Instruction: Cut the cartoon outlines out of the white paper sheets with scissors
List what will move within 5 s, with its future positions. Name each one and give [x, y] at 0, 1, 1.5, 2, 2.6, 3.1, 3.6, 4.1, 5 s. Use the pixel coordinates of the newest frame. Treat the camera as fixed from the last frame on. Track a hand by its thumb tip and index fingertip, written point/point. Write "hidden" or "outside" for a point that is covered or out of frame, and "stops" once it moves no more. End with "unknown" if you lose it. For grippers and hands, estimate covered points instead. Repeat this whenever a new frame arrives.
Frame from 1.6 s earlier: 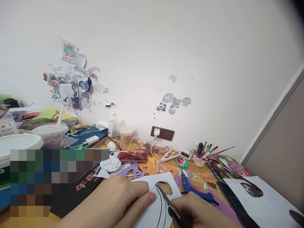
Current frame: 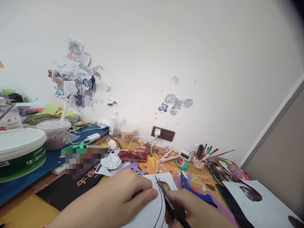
black-handled scissors: [170, 205] [171, 207] [172, 207] [171, 203] [194, 180] [202, 177] [204, 179] [226, 176] [198, 175]
curved white paper cutout: [152, 209] [152, 210] [152, 210] [152, 209] [156, 177] [159, 172] [170, 197] [182, 171] [169, 158]
white paper sheet with outlines: [167, 178] [165, 178] [166, 178] [166, 178] [152, 214] stops
left hand: [156, 190]/[141, 208] [155, 189]/[138, 207] [154, 190]/[139, 210] [155, 190]/[139, 208] [161, 173]/[154, 167] [156, 177]/[160, 177] unknown
right hand: outside/[166, 221] outside/[169, 226] outside/[177, 224] outside/[173, 225] [172, 179]/[177, 178] [182, 171]/[187, 165] [179, 173]/[188, 165] [200, 163]/[212, 165] [179, 173]/[184, 169]

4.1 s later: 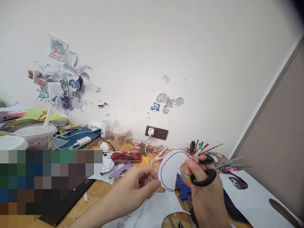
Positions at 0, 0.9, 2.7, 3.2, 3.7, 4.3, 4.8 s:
black-handled scissors: [211, 168] [185, 170] hidden hidden [159, 194] [191, 181] [200, 181]
curved white paper cutout: [171, 167] [159, 156] [138, 160] [138, 160] [135, 162] [162, 168] [173, 162]
left hand: [161, 180]/[158, 191] [158, 172]/[160, 188] [144, 182]/[148, 204] [145, 181]/[150, 202] [144, 183]/[149, 201] [152, 186]/[153, 204] [159, 182]/[162, 197]
right hand: [188, 158]/[199, 160] [167, 169]/[173, 165] unknown

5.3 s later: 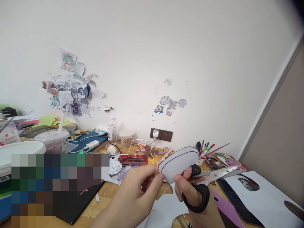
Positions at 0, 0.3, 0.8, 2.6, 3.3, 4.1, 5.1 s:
black-handled scissors: [203, 184] [201, 181] [165, 190] [161, 202] [156, 207] [154, 210] [153, 216]
curved white paper cutout: [177, 163] [176, 164] [160, 146] [167, 160] [161, 166] [153, 164] [153, 168]
left hand: [163, 174]/[158, 191] [163, 178]/[162, 193] [149, 164]/[148, 180] [154, 176]/[158, 197] [151, 164]/[140, 181] [143, 161]/[138, 173] [142, 165]/[139, 177]
right hand: [174, 175]/[183, 178] [173, 172]/[182, 176] [157, 208]/[155, 200] outside outside outside outside

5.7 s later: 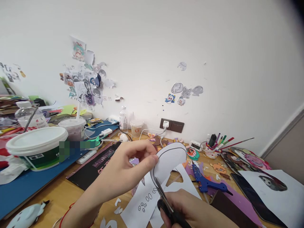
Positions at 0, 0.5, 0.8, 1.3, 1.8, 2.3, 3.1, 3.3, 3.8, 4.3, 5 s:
black-handled scissors: [165, 203] [167, 202] [167, 202] [169, 201] [171, 201] [172, 199] [175, 193] [174, 193] [174, 193] [177, 190] [177, 188]
curved white paper cutout: [167, 161] [166, 160] [164, 159] [171, 161] [169, 158] [173, 156] [174, 154] [176, 154] [171, 154] [178, 152] [177, 149]
left hand: [156, 155]/[152, 168] [155, 154]/[151, 167] [153, 154]/[146, 170] [158, 159]/[152, 175] [156, 157]/[150, 174] [159, 160]/[154, 175] [160, 162]/[159, 175] [159, 160]/[160, 173] [159, 157]/[158, 174] [166, 159]/[166, 174] [167, 160]/[166, 174]

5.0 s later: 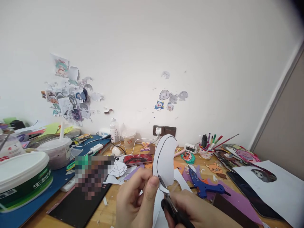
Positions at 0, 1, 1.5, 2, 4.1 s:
curved white paper cutout: [164, 160] hidden hidden [168, 164] hidden
right hand: outside/[174, 224] outside/[171, 222] outside/[176, 224] outside/[168, 223] unknown

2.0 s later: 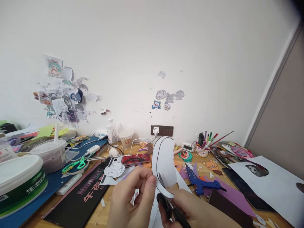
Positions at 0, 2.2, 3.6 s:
curved white paper cutout: [164, 163] hidden [156, 169]

